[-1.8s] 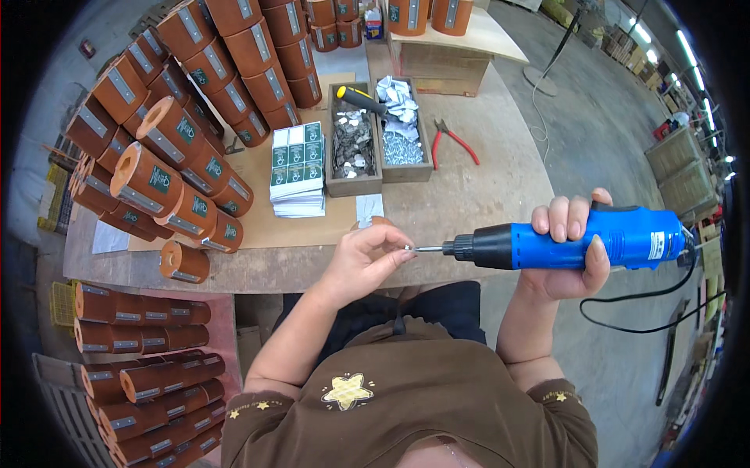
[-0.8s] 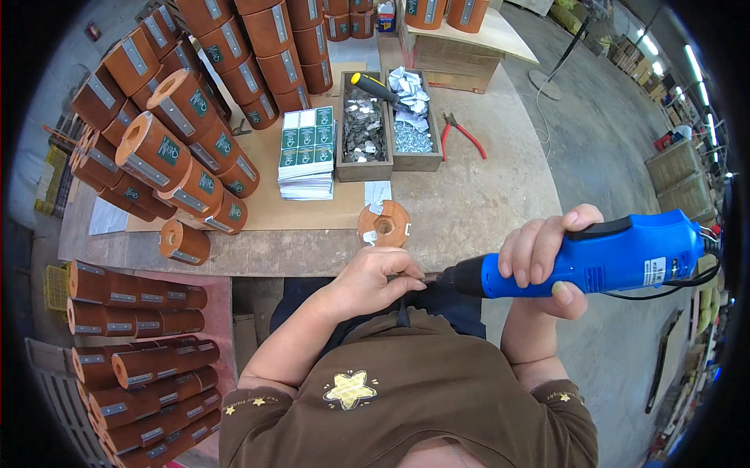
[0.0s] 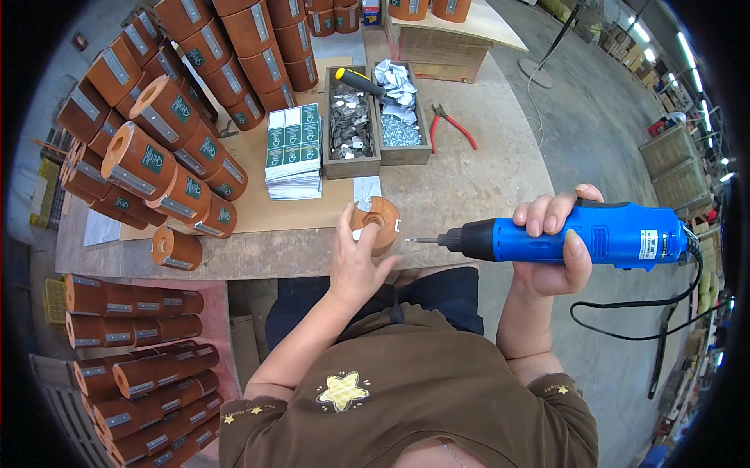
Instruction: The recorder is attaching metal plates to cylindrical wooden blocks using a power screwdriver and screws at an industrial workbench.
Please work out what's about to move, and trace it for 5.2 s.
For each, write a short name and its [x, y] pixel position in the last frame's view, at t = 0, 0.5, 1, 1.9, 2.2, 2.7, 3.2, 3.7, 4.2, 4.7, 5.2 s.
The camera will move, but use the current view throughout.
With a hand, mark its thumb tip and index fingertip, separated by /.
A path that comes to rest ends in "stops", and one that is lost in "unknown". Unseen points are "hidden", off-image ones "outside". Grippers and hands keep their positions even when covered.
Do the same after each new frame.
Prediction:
blue electric screwdriver: [571, 238] [574, 237] [569, 226] [575, 228] [568, 230] [559, 229] [525, 210] [503, 199] [497, 197] [480, 178] [461, 159]
small silver screw: [410, 240] [422, 238] [423, 234] [440, 231] [425, 240] [408, 247] [382, 237] hidden hidden hidden hidden
left hand: [396, 258]/[378, 227] [373, 251]/[375, 231] [355, 162]/[353, 151] [371, 154]/[373, 151] [380, 237]/[382, 229] [385, 249]/[381, 231] [385, 249]/[380, 231] [385, 247]/[380, 233] [385, 248]/[380, 232] [385, 249]/[379, 232] [389, 239]/[381, 233]
right hand: [575, 241]/[589, 178] [588, 242]/[597, 182] [582, 230]/[585, 175] [590, 231]/[594, 182] [582, 233]/[588, 180] [569, 232]/[573, 174] [502, 212]/[521, 157] [444, 208]/[474, 151] [428, 209]/[455, 151] [395, 209]/[415, 149] [377, 201]/[391, 150]

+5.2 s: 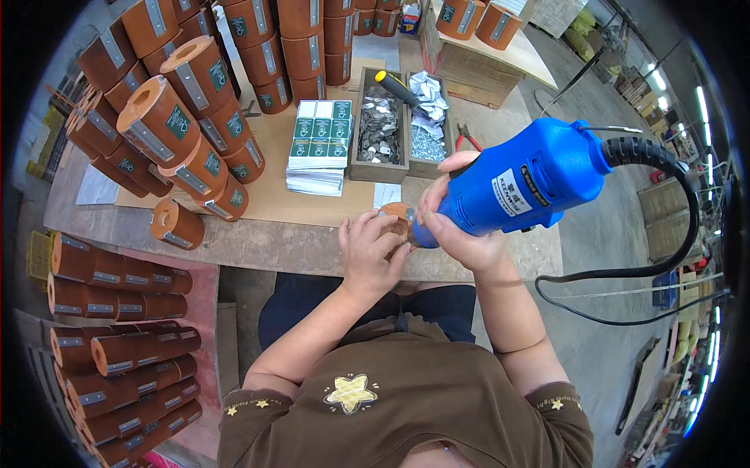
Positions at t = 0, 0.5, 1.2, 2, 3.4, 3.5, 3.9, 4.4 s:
blue electric screwdriver: [510, 187] [503, 186] [500, 186] [549, 208] [491, 206] [488, 204] [478, 193] [482, 171]
right hand: [422, 212]/[446, 165] [419, 214]/[439, 173] [418, 212]/[441, 173] [505, 207]/[517, 166] [479, 199]/[488, 194] [475, 199]/[493, 193] [478, 175]/[504, 160] [386, 102]/[395, 84]

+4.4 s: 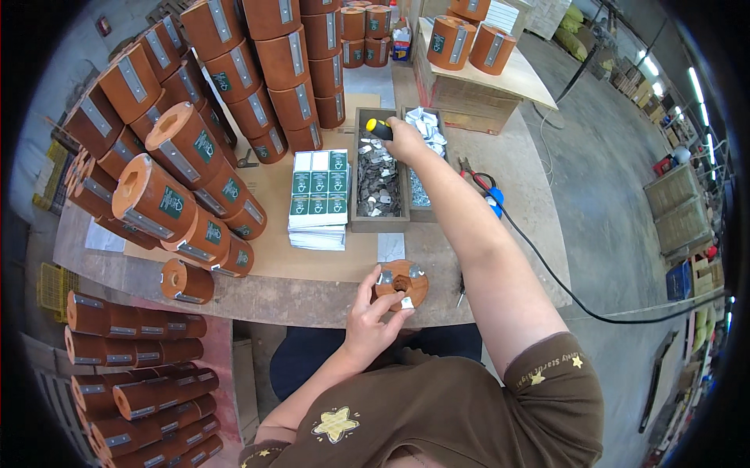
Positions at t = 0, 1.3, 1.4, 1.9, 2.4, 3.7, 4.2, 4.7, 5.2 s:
cylindrical wooden block with metal strips: [401, 284] [399, 281] [400, 281] [399, 281] [400, 283] [405, 288] [402, 281] [393, 288] [57, 221]
yellow and black hand screwdriver: [384, 130] [457, 297] [455, 299] [424, 311] [441, 311] [396, 138] [391, 152] [404, 165] [406, 168]
small metal plate: [407, 303] [407, 301] [408, 300] [406, 300] [406, 302] [408, 304] [408, 297] [399, 302] [56, 229]
left hand: [408, 310]/[400, 295] [405, 307]/[401, 291] [405, 307]/[401, 291] [406, 306]/[401, 291] [404, 309]/[401, 293] [413, 311]/[406, 291] [408, 305]/[406, 281] [398, 313]/[390, 287] [83, 238]/[51, 220]
right hand: [381, 144]/[388, 124] [459, 282]/[472, 270] [449, 289]/[462, 270] [453, 261]/[454, 263] [473, 268]/[476, 280] [379, 136]/[390, 130] [393, 168]/[399, 135] [404, 176]/[404, 145] [417, 191]/[418, 150]

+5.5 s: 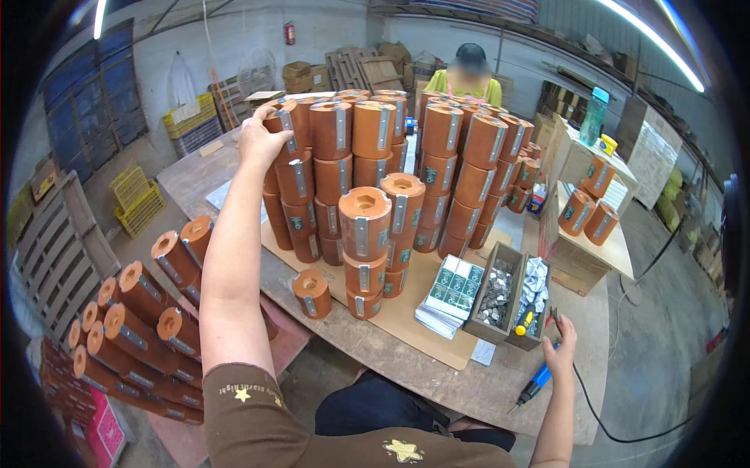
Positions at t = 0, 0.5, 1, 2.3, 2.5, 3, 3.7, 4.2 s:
blue electric screwdriver: [537, 381] [537, 381] [537, 381] [558, 400] [555, 402] stops
cylindrical wooden block with metal strips: [364, 222] [364, 222] [364, 222] [365, 222] [371, 221] [486, 358] [492, 382] [492, 382]
left hand: [289, 133]/[274, 110] [294, 136]/[267, 110] [372, 255]/[357, 224] [374, 244]/[342, 199] [386, 235]/[346, 187] [477, 386]/[470, 325] [508, 334]/[514, 318] [519, 324]/[520, 307]
right hand: [546, 342]/[563, 316] [565, 381]/[578, 369] [541, 380]/[556, 379] [571, 391]/[564, 378] [564, 393]/[558, 382] [559, 394]/[553, 383] stops

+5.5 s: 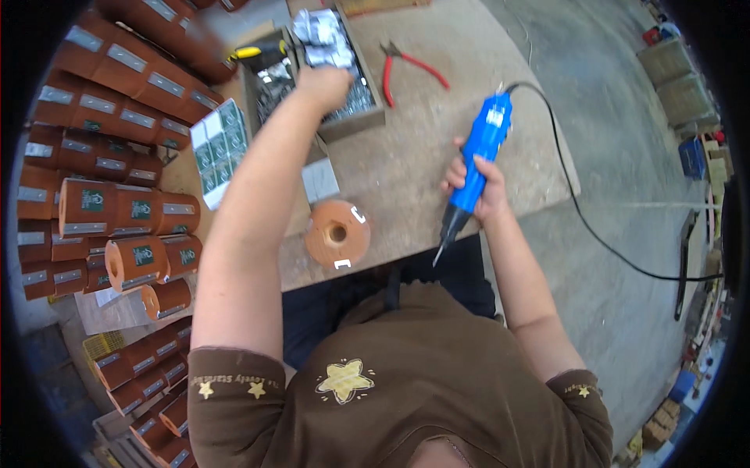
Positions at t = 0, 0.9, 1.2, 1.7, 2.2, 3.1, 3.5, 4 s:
blue electric screwdriver: [477, 164] [477, 167] [473, 171] [476, 168] [479, 180] [523, 376] [506, 403] [484, 407]
small silver screw: hidden hidden hidden hidden [312, 318] [369, 321] [380, 340] [381, 332]
left hand: [335, 97]/[338, 93] [354, 348]/[350, 352] [408, 291]/[407, 291] [291, 351]/[290, 349] [311, 326]/[308, 322] [365, 327]/[366, 321] [374, 341]/[379, 338] [379, 338]/[379, 334]
right hand: [478, 158]/[456, 142] [482, 162]/[455, 142] [480, 156]/[453, 139] [481, 156]/[457, 140] [484, 162]/[465, 142] [520, 410]/[573, 249] [501, 434]/[554, 304] [490, 439]/[545, 317]

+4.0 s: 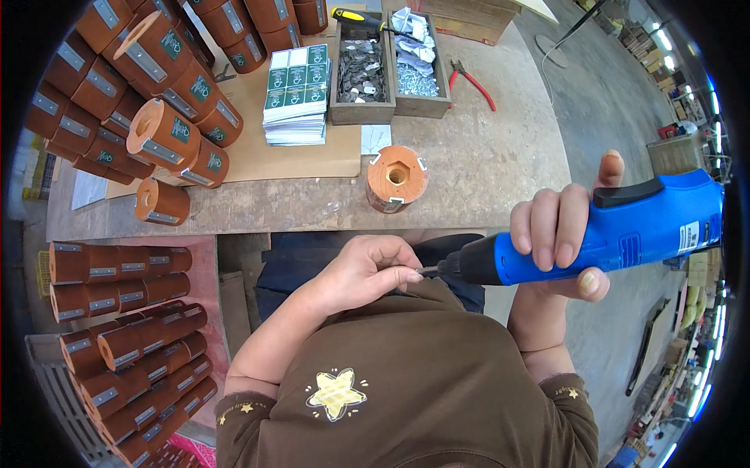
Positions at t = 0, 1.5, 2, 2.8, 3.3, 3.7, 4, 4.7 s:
blue electric screwdriver: [588, 234] [622, 224] [638, 226] [618, 218] [618, 230] [621, 236] [612, 227] [588, 174]
small metal plate: hidden hidden hidden [379, 179] [387, 186] [393, 192] [398, 196] [398, 198]
small silver screw: [418, 271] [443, 229] [480, 214] [445, 227] [451, 237] [459, 245] [448, 245] hidden
left hand: [416, 276]/[414, 274] [403, 110]/[407, 90] [364, 92]/[366, 88] [373, 177]/[381, 164] [385, 191]/[385, 183] [399, 202]/[403, 194] [389, 205]/[401, 179] [393, 209]/[396, 190]
right hand: [586, 290]/[616, 138] [626, 253]/[649, 165] [628, 252]/[652, 176] [619, 244]/[639, 156] [618, 255]/[640, 168] [621, 259]/[639, 177] [614, 249]/[628, 165] [543, 177]/[572, 105]

